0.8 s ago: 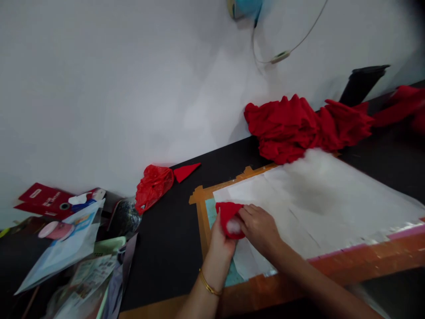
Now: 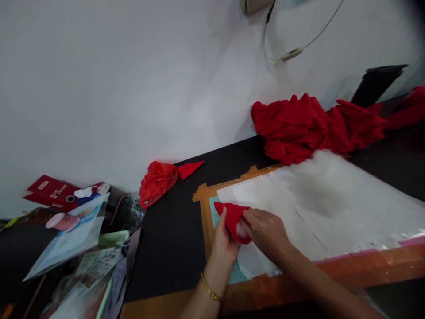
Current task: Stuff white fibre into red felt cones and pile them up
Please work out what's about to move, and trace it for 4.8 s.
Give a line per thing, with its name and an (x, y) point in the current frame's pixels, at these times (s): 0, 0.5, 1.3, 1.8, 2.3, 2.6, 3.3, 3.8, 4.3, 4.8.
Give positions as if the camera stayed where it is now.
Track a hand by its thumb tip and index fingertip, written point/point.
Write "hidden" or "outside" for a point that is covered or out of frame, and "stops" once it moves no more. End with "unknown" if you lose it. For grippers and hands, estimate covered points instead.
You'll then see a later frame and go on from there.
left hand: (227, 209)/(234, 208) (222, 206)/(228, 206) (230, 215)/(230, 211) (223, 210)/(231, 207) (234, 215)/(235, 209) (234, 216)/(230, 207) (229, 215)/(225, 207) (223, 208)/(224, 206) (215, 203)/(225, 203) (225, 207)/(233, 205)
right hand: (245, 216)/(244, 221) (245, 218)/(241, 217) (248, 217)/(246, 224) (244, 232)/(234, 228) (243, 241)/(236, 239) (244, 240)/(235, 235) (244, 245)/(236, 248) (245, 242)/(237, 243) (254, 235)/(240, 223) (232, 228)/(225, 227)

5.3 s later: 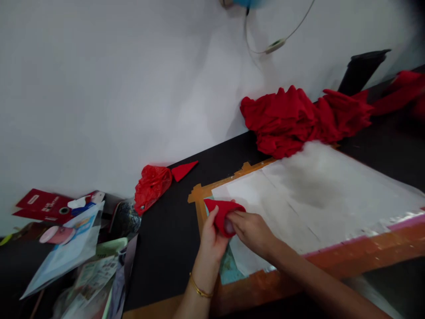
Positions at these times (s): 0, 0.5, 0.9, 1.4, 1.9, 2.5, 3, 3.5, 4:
red felt cone: (224, 214) (225, 218) (223, 223) (222, 224) (221, 214) (236, 211) (229, 217) outside hidden
left hand: (219, 206)/(226, 204) (220, 211)/(224, 208) (229, 226)/(228, 220) (231, 234)/(229, 221) (218, 208)/(220, 203) (238, 226)/(224, 199) (232, 227)/(226, 206) (219, 225)/(215, 210) (227, 227)/(226, 218)
right hand: (234, 221)/(224, 219) (238, 216)/(231, 215) (238, 224)/(233, 227) (241, 219)/(237, 211) (239, 220)/(234, 210) (251, 217)/(246, 196) (230, 219)/(223, 206) outside unknown

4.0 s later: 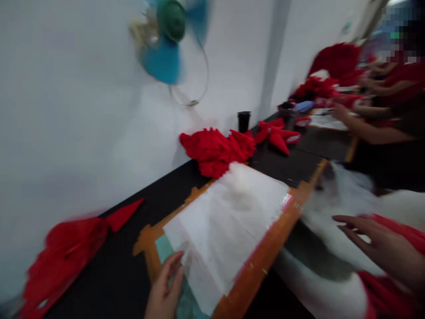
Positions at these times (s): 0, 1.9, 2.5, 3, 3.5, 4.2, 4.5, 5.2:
red felt cone: (122, 215) (143, 239) (163, 251) (179, 240) (173, 237) stops
tuft of white fibre: hidden hidden hidden hidden (210, 223) (197, 230) (205, 241) (206, 245)
left hand: (180, 266)/(180, 256) (142, 227)/(143, 228) (164, 256)/(164, 261) (187, 242)/(185, 230) (211, 230)/(213, 220) (204, 231)/(196, 223) (215, 241)/(201, 225) (200, 250)/(198, 254)

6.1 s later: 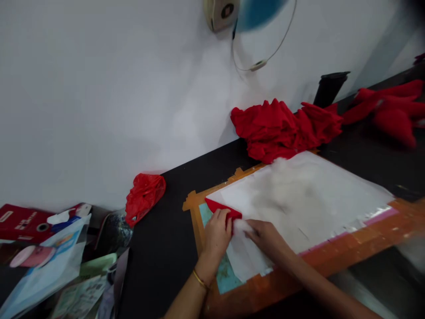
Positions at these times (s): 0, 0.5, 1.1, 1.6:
red felt cone: (222, 209) (225, 216) (238, 225) (220, 231)
left hand: (228, 218)/(232, 211) (235, 217)/(239, 217) (239, 226)/(227, 209) (216, 205)/(214, 205)
right hand: (247, 229)/(243, 232) (241, 224)/(241, 223) (242, 222)/(235, 222) (230, 230)/(226, 214)

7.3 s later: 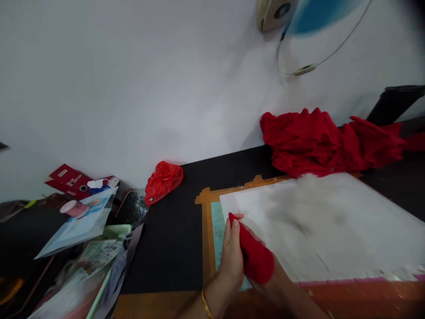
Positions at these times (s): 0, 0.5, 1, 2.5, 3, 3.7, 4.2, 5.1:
red felt cone: (253, 253) (256, 258) (249, 249) (236, 207) stops
tuft of white fibre: hidden hidden hidden (285, 213) (262, 202) (256, 211) (254, 213) (253, 218)
left hand: (236, 220)/(241, 217) (247, 230)/(248, 224) (241, 221)/(239, 215) (280, 224)/(286, 215) (265, 206)/(265, 195) (252, 222)/(256, 206) (249, 221)/(251, 206) (248, 220)/(253, 221)
right hand: (236, 253)/(227, 228) (242, 269)/(234, 241) (237, 256)/(230, 234) (297, 208)/(287, 202) (306, 200)/(304, 184) (284, 220)/(280, 200) (288, 213)/(284, 215) (285, 220)/(278, 209)

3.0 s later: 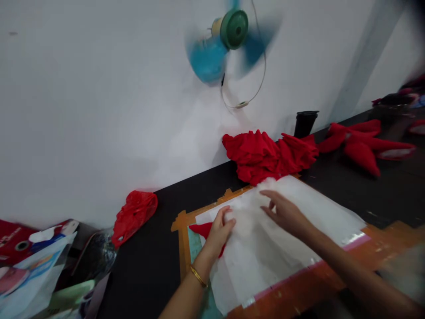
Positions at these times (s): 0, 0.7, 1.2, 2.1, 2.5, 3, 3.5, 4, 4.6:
tuft of white fibre: (230, 217) (228, 227) (228, 229) (226, 235) (241, 228) (234, 234) (237, 236) (231, 233) (236, 235)
left hand: (233, 221)/(232, 210) (226, 240)/(228, 222) (224, 239)/(224, 223) (222, 238)/(226, 239) (243, 238)/(241, 214) (235, 236)/(239, 231) (236, 237)/(243, 235) (234, 232)/(236, 234) (233, 238)/(237, 238)
right hand: (264, 207)/(260, 193) (251, 230)/(246, 212) (255, 222)/(253, 225) (253, 229)/(247, 220) (260, 237)/(260, 222) (266, 229)/(261, 230) (262, 229)/(259, 229) (257, 227)/(254, 229) (243, 241)/(234, 218)

